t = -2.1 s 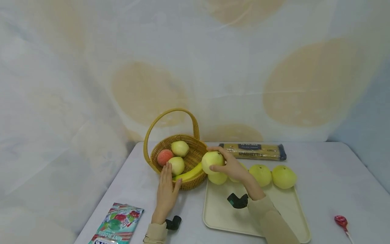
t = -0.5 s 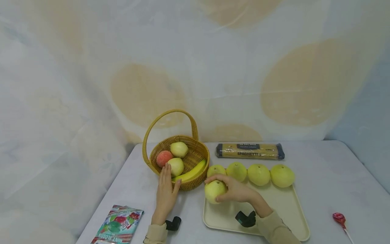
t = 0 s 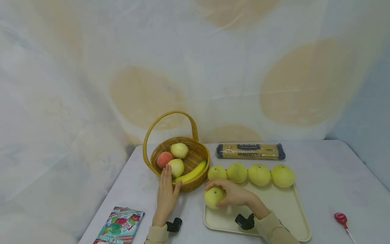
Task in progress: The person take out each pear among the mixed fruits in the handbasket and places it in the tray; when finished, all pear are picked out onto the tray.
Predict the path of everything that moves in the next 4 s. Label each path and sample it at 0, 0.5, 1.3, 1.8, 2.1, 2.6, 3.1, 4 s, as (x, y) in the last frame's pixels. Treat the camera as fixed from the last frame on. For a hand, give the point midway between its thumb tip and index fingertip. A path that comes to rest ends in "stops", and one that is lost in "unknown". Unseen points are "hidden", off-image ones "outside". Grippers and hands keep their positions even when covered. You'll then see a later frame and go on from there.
right hand: (212, 198) (216, 187) (203, 165) (189, 158) (186, 158) (183, 158) (179, 158) (173, 162)

